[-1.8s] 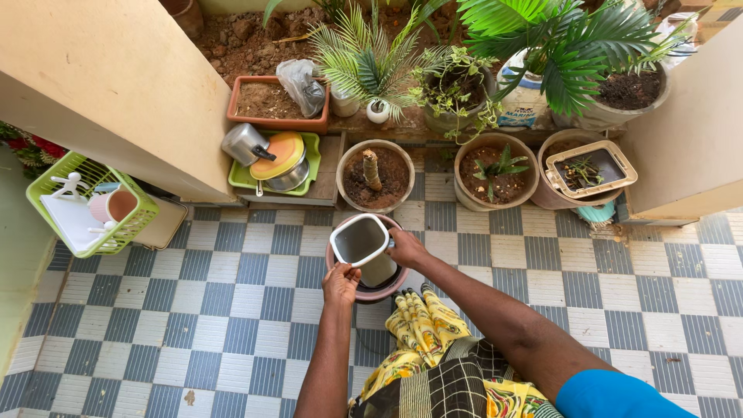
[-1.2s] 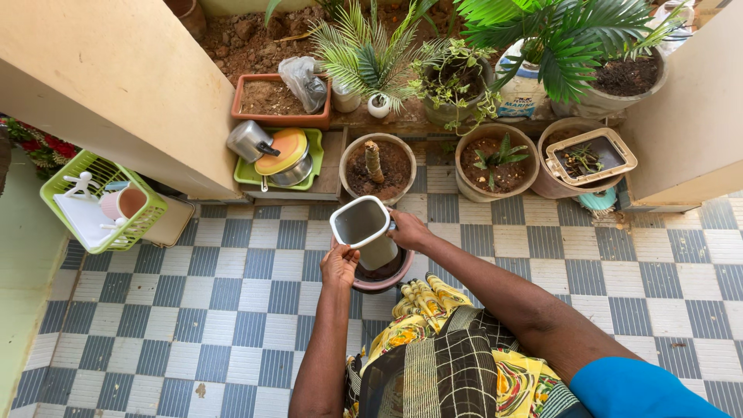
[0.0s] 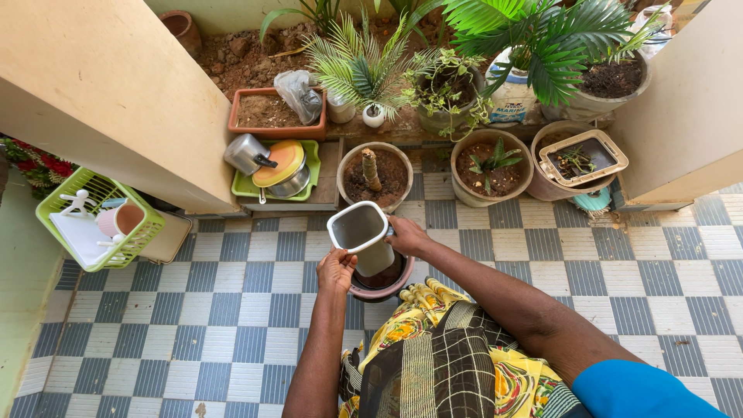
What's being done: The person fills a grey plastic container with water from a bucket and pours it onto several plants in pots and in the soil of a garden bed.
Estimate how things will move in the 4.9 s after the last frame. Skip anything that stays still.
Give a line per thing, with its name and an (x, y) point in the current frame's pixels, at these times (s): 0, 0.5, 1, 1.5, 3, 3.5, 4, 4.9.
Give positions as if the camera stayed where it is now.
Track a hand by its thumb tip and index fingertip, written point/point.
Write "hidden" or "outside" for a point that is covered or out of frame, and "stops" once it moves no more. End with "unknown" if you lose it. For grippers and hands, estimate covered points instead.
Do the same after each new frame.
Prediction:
grey plastic mug with white rim: (363, 235) (361, 228) (367, 211) (374, 176) (386, 134) (394, 136) (402, 129) (462, 106)
left hand: (344, 250)/(342, 244) (342, 246)/(338, 239) (348, 231)/(340, 216) (354, 187)/(346, 175) (364, 143)/(357, 137) (373, 143)/(365, 137) (383, 134)/(369, 122) (439, 116)/(427, 104)
right hand: (385, 241)/(386, 223) (382, 228)/(386, 221) (388, 205)/(396, 209) (398, 171)/(404, 177) (411, 133)/(419, 122) (415, 136)/(416, 116) (419, 134)/(420, 109) (488, 130)/(486, 82)

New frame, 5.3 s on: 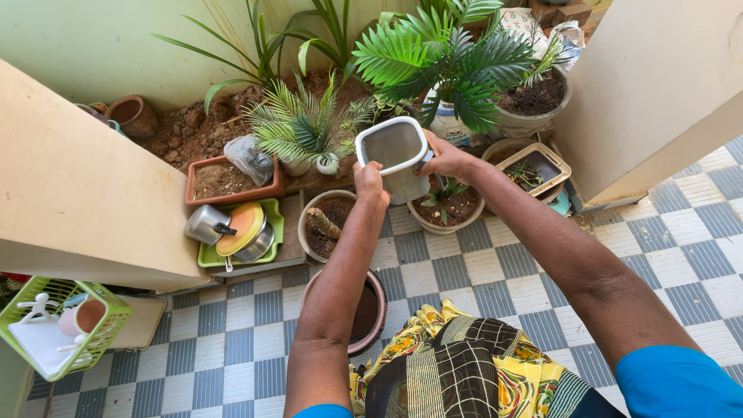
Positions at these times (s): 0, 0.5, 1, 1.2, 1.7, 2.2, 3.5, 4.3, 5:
grey plastic mug with white rim: (395, 156) (430, 146) (458, 146) (465, 147) (478, 149) (479, 153) (476, 146) (486, 143) (490, 139)
left hand: (378, 163)/(367, 152) (412, 155)/(403, 149) (439, 154)/(427, 148) (447, 155)/(435, 149) (461, 156)/(449, 152) (466, 164)/(454, 162) (464, 159)/(459, 162) (473, 158)/(472, 158) (478, 157)/(478, 157)
right hand: (415, 175)/(410, 125) (454, 163)/(444, 120) (484, 160)/(475, 121) (492, 160)/(482, 123) (503, 158)/(492, 122) (505, 162)/(492, 130) (493, 147)/(479, 121) (501, 143)/(485, 118) (503, 142)/(486, 115)

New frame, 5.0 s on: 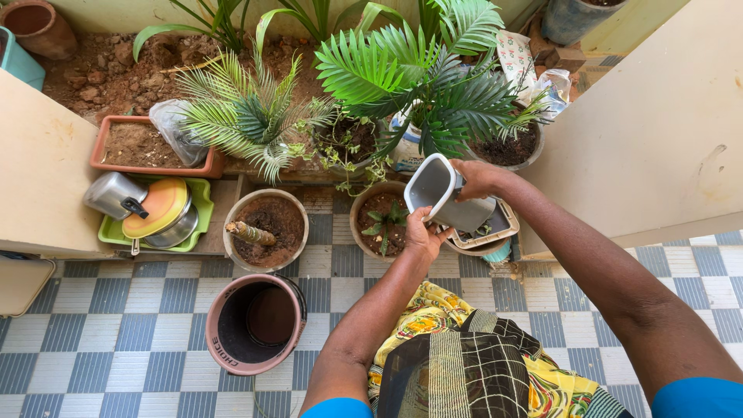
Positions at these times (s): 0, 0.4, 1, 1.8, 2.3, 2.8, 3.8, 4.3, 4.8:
grey plastic mug with white rim: (447, 193) (451, 192) (457, 192) (460, 190) (462, 190) stops
left hand: (429, 209)/(430, 205) (431, 207)/(434, 205) (435, 208)/(442, 205) (439, 206)/(444, 205) (440, 207)/(445, 206) (443, 210)/(448, 207) stops
right hand: (459, 203)/(450, 165) (461, 202)/(451, 161) (465, 203)/(456, 163) (468, 199)/(460, 160) (469, 200)/(462, 158) (472, 201)/(464, 160) stops

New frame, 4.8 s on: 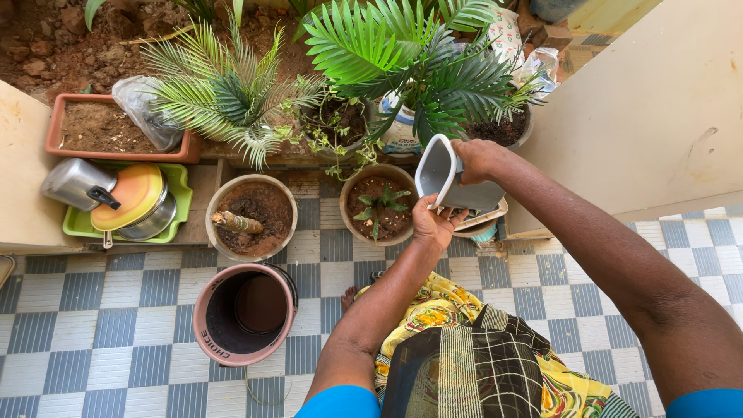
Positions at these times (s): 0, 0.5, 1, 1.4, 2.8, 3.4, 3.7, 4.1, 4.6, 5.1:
left hand: (435, 196)/(440, 192) (435, 196)/(440, 192) (435, 197)/(441, 194) (436, 198)/(440, 195) (433, 198)/(440, 194) (433, 198)/(439, 193) (432, 198)/(439, 194) (432, 198)/(439, 193) (431, 198)/(439, 193) (431, 194)/(426, 187)

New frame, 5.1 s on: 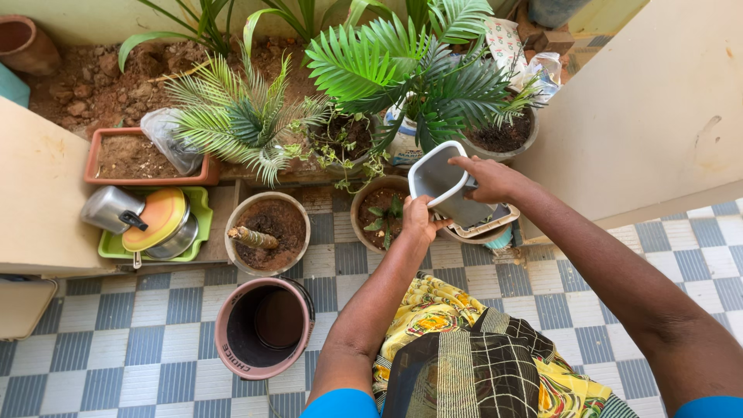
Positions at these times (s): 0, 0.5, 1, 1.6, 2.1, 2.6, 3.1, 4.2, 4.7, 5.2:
grey plastic mug with white rim: (452, 183) (463, 186) (461, 176) (457, 165) (456, 157) (457, 156) (456, 151) (448, 143) (452, 143) (460, 139)
left hand: (430, 199)/(426, 192) (443, 198)/(426, 187) (443, 204)/(430, 191) (441, 201)/(430, 191) (439, 197)/(429, 188) (440, 194)/(429, 186) (440, 189)/(428, 181) (441, 180)/(427, 175) (445, 179)/(429, 173) (456, 177)/(438, 171)
right hand: (466, 198)/(448, 159) (480, 195)/(462, 177) (477, 184)/(458, 168) (472, 169)/(446, 157) (461, 159)/(435, 153) (459, 157)/(436, 150) (459, 150)/(437, 146) (451, 137)/(429, 137) (463, 138)/(436, 136) (473, 133)/(445, 132)

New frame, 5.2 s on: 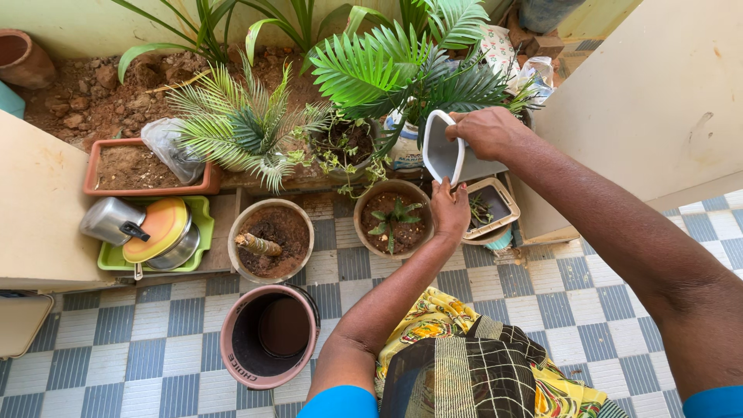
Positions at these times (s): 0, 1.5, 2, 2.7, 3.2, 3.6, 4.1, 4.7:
grey plastic mug with white rim: (467, 147) (467, 148) (465, 148) (470, 164) (469, 184) stops
left hand: (463, 186)/(444, 179) (463, 185)/(449, 178) (460, 188)/(446, 181) (470, 203)/(453, 193) (471, 223)/(454, 214) (472, 230)/(455, 220) (473, 233)/(457, 224) (472, 225)/(456, 219)
right hand: (480, 142)/(452, 141) (477, 138)/(450, 140) (466, 141)/(443, 144) (484, 154)/(457, 156) (481, 176)/(455, 178) (480, 184)/(454, 186) (472, 187)/(449, 187) (473, 185)/(449, 183)

